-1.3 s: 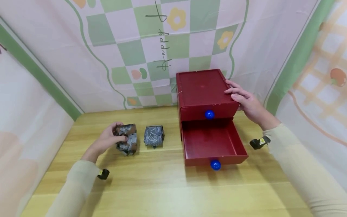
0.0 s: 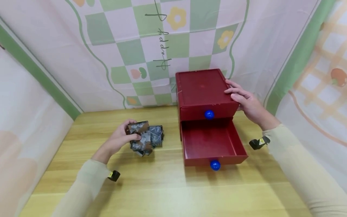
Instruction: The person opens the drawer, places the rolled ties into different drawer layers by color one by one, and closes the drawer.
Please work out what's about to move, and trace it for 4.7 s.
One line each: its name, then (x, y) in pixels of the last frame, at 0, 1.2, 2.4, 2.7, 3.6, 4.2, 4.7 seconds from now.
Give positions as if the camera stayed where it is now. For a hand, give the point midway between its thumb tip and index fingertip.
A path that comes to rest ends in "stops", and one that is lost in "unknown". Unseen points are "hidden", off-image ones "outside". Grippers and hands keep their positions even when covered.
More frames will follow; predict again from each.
brown and gray floral rolled tie: (140, 137) (159, 133) (183, 130) (188, 130) (207, 133) (210, 137) (207, 140)
left hand: (146, 129) (165, 123) (189, 121) (193, 120) (211, 125) (216, 129) (214, 133)

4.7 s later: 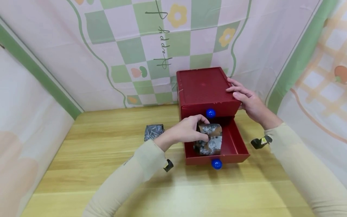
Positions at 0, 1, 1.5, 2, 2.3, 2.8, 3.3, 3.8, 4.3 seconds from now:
left hand: (216, 132) (212, 130) (215, 134) (213, 136) (212, 137) (210, 133) (210, 132) (215, 135) (244, 159)

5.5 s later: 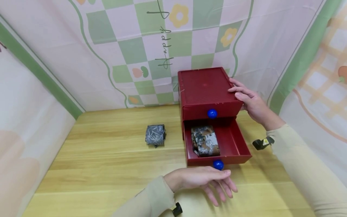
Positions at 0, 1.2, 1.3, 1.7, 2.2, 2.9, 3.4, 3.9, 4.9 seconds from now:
red drawer with blue knob: (215, 148) (215, 148) (215, 148) (216, 147) (216, 148) (215, 148) (215, 148) (215, 147) (213, 140)
left hand: (240, 182) (238, 173) (238, 173) (238, 171) (238, 172) (238, 173) (238, 173) (238, 172) (235, 160)

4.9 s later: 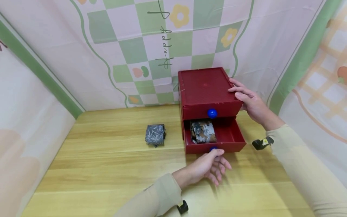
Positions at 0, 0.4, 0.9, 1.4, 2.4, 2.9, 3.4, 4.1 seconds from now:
red drawer with blue knob: (214, 139) (213, 137) (212, 134) (211, 130) (210, 126) stops
left hand: (234, 160) (233, 154) (231, 148) (229, 141) (227, 132) stops

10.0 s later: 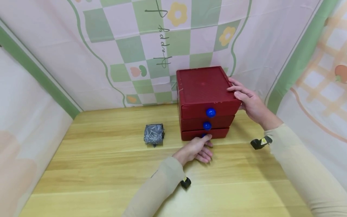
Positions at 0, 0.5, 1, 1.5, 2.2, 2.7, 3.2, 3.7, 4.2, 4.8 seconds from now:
red drawer with blue knob: (205, 134) (206, 137) (207, 140) (208, 142) (208, 144) (210, 147) (210, 149) stops
left hand: (220, 141) (220, 145) (223, 149) (223, 155) (224, 157) (226, 163) (226, 167) stops

